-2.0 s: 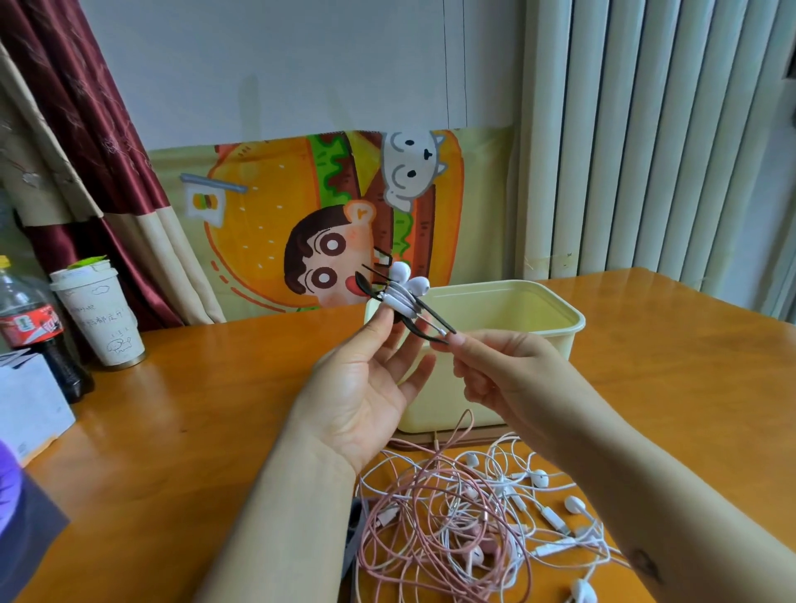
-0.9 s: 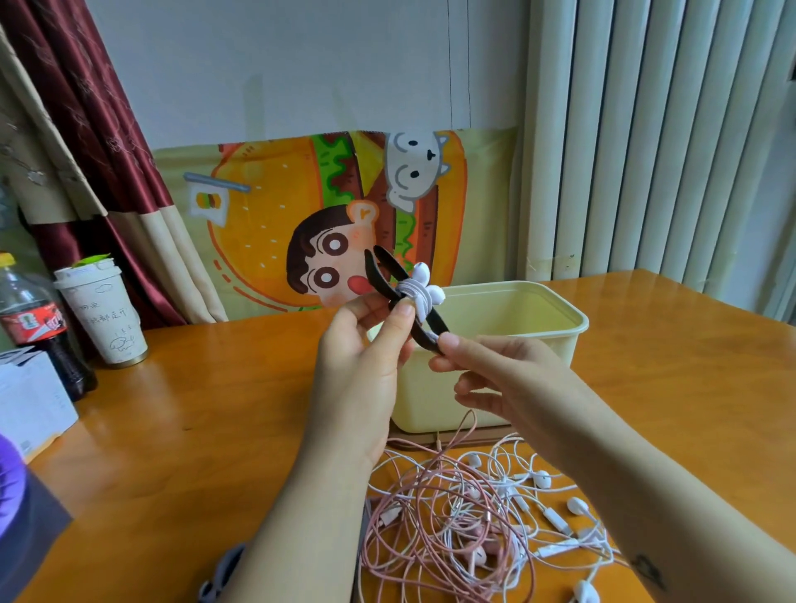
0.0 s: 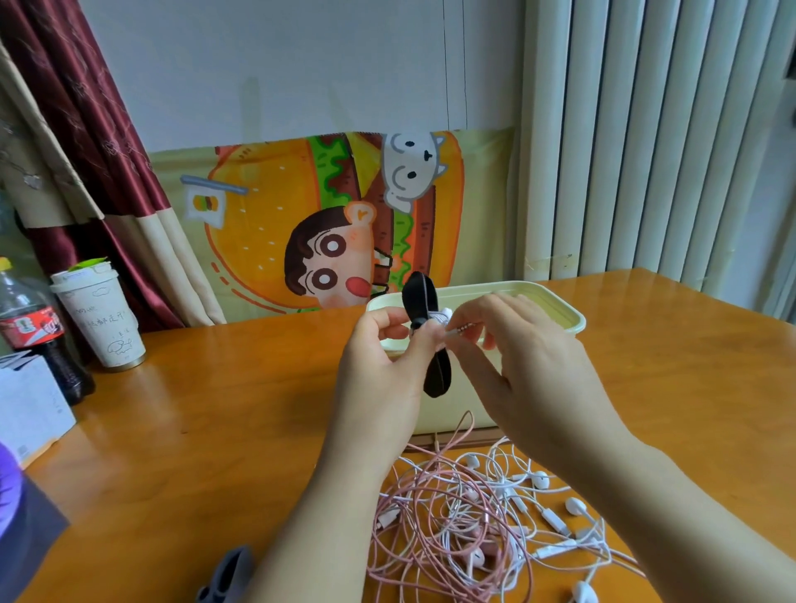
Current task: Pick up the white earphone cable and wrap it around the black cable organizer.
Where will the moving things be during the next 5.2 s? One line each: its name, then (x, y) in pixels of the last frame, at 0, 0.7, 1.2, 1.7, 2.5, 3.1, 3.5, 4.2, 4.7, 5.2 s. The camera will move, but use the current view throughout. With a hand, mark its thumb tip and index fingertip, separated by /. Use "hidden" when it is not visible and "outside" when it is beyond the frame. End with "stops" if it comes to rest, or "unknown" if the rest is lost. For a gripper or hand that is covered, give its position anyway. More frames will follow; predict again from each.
black cable organizer: (427, 333) (441, 326) (429, 324) (409, 311) (410, 319) (412, 329) (399, 319) (435, 315) (441, 328) (458, 343)
white earphones: (438, 320) (444, 332) (439, 313) (419, 297) (412, 316) (432, 328) (457, 310) (440, 318) (455, 318) (474, 327)
left hand: (445, 307)/(421, 304) (463, 337)/(449, 311) (434, 330)/(448, 306) (413, 306)/(411, 277) (414, 305)/(418, 297) (428, 319)/(419, 291) (412, 289)/(457, 289) (411, 296)/(449, 288) (466, 330)/(460, 302) (481, 354)/(475, 313)
right hand: (445, 326)/(448, 329) (451, 326)/(455, 322) (444, 327)/(444, 323) (445, 330)/(446, 330) (479, 316)/(475, 334) (494, 288)/(484, 291) (477, 284)/(459, 306) (512, 277)/(506, 296) (521, 264)/(511, 279) (487, 292)/(485, 291)

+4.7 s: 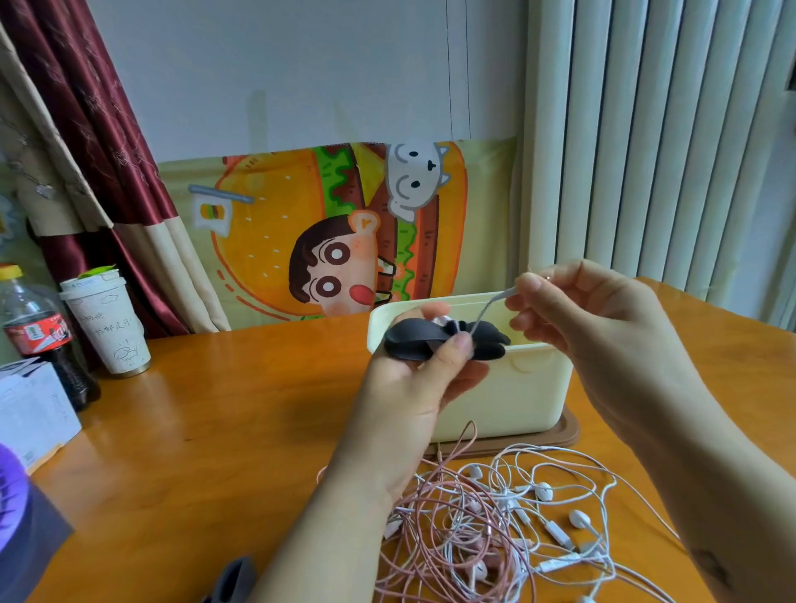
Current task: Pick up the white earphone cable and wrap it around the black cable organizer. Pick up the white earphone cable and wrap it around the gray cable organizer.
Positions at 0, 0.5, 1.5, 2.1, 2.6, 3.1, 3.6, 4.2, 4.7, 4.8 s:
black cable organizer: (444, 339) (461, 354) (399, 359) (416, 363) (451, 334) hidden hidden hidden hidden hidden
white earphones: (458, 329) (476, 339) (431, 366) (439, 355) (448, 336) hidden hidden hidden hidden hidden
white earphones: (530, 517) (530, 517) (530, 517) (530, 517) (530, 517) (530, 517) (530, 517) (557, 507) (543, 318) (543, 291)
left hand: (469, 342)/(462, 313) (483, 365)/(478, 324) (434, 330)/(447, 325) (432, 331)/(434, 322) (416, 307)/(467, 313) (426, 348)/(430, 331) (542, 539)/(554, 537) (564, 506)/(531, 506) (545, 307)/(554, 313) (544, 260)/(550, 290)
right hand: (523, 277)/(513, 292) (489, 305)/(488, 303) (448, 358)/(441, 354) (444, 369)/(436, 365) (453, 351)/(455, 316) (492, 325)/(480, 315) (578, 557)/(561, 563) (556, 472)/(550, 478) (577, 250)/(575, 301) (586, 208)/(572, 261)

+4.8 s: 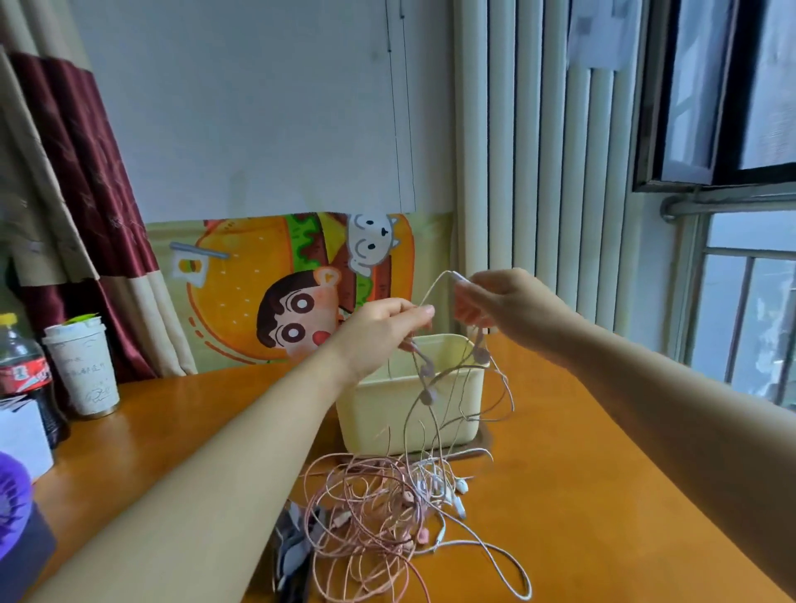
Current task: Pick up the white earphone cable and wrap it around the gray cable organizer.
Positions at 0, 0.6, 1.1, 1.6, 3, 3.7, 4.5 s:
white earphones: (448, 329) (435, 352) (424, 350) (434, 180) (421, 390) (411, 399) (422, 374)
left hand: (431, 309)/(434, 326) (378, 347)/(387, 350) (376, 321)/(409, 354) (357, 123)/(384, 153) (400, 428)/(395, 378) (396, 370)/(409, 393) (412, 360)/(413, 323)
right hand: (453, 279)/(450, 309) (497, 315)/(488, 319) (463, 287)/(445, 329) (520, 83)/(477, 111) (420, 346)/(409, 339) (423, 383)/(427, 396) (409, 303)/(406, 324)

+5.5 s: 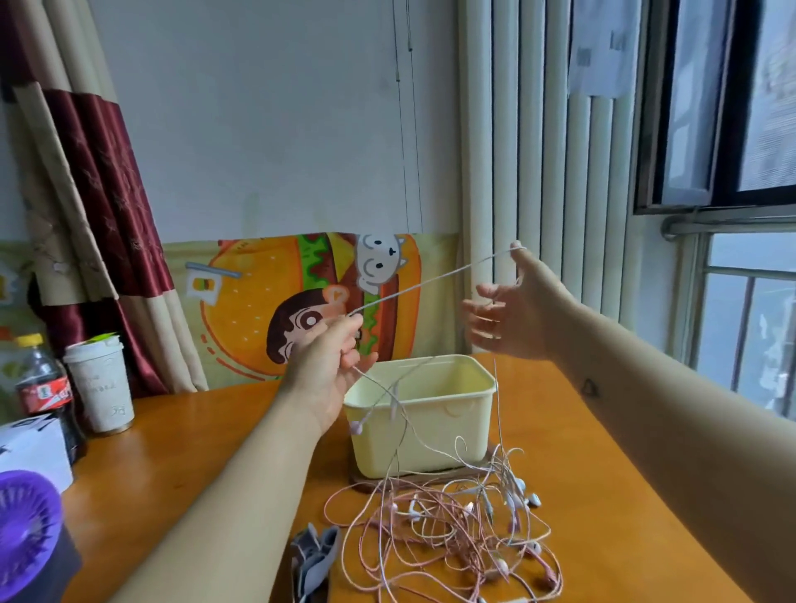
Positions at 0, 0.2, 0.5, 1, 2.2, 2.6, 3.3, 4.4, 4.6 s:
white earphones: (423, 336) (414, 340) (424, 336) (430, 406) (369, 319) (427, 358) (419, 375) (387, 416) (394, 409)
left hand: (361, 319)/(357, 323) (339, 326)/(340, 321) (279, 295)/(324, 339) (349, 433)/(323, 442) (284, 234)/(319, 223) (427, 367)/(387, 305) (425, 351)/(440, 358) (359, 341)/(374, 346) (359, 338)/(373, 344)
right hand: (507, 246)/(485, 293) (501, 222)/(518, 268) (476, 220)/(500, 248) (503, 291)/(512, 349) (444, 236)/(468, 284) (420, 322)/(411, 326) (419, 400)/(417, 387) (428, 475)/(435, 467) (429, 481)/(452, 474)

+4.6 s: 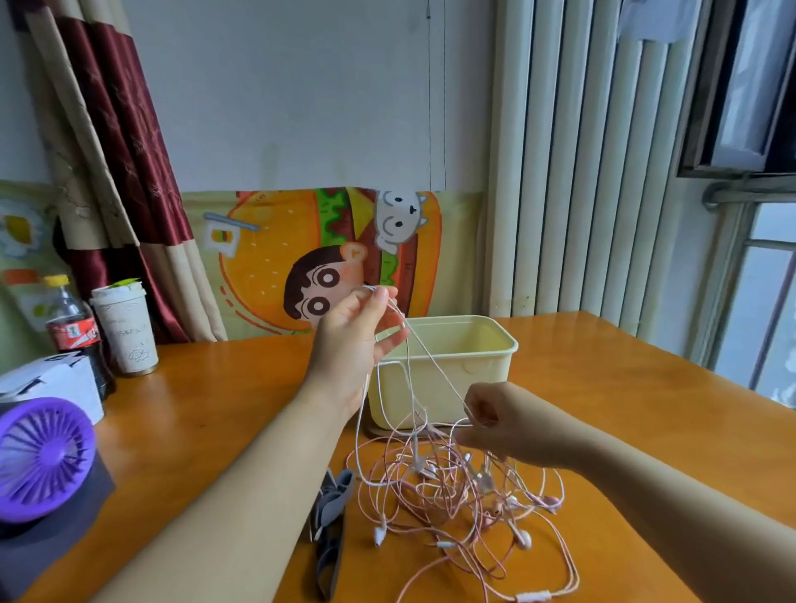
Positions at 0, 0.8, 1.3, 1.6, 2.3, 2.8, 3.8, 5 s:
white earphones: (417, 361) (429, 367) (429, 380) (426, 358) (435, 285) (444, 328) (434, 336) (545, 352)
left hand: (384, 288)/(398, 294) (409, 306)/(427, 317) (424, 338)/(427, 358) (426, 301)/(434, 320) (428, 219)/(428, 240) (312, 319)/(315, 322) (299, 190)/(329, 198) (527, 336)/(524, 331)
right hand: (447, 433)/(471, 428) (476, 350)/(460, 379) (457, 411)/(443, 418) (408, 419)/(419, 440) (406, 333)/(418, 361) (541, 309)/(537, 310) (527, 340)/(517, 337) (536, 247)/(506, 247)

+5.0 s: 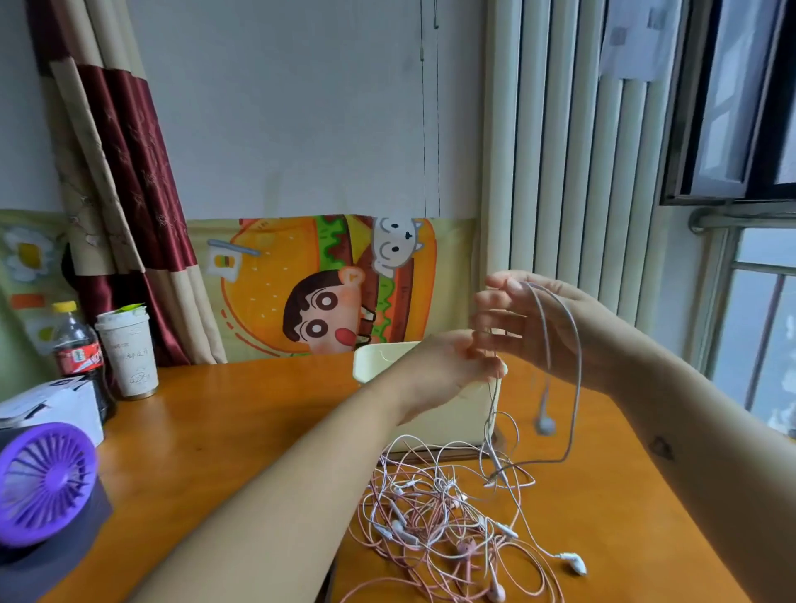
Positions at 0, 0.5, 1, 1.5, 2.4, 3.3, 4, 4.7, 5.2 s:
white earphones: (522, 379) (449, 377) (433, 391) (429, 380) (426, 371) (429, 345) (428, 345) (437, 373) (431, 377)
left hand: (509, 362)/(507, 358) (395, 337)/(405, 355) (402, 342)/(423, 360) (380, 335)/(400, 343) (390, 333)/(397, 338) (355, 362)/(363, 337) (336, 307)/(345, 323) (368, 342)/(370, 344) (460, 347)/(466, 341)
right hand: (507, 286)/(483, 283) (535, 335)/(502, 331) (498, 392)/(474, 404) (498, 369)/(479, 355) (456, 327)/(452, 341) (488, 281)/(483, 291) (489, 307)/(488, 311) (469, 337)/(475, 348) (436, 328)/(444, 339)

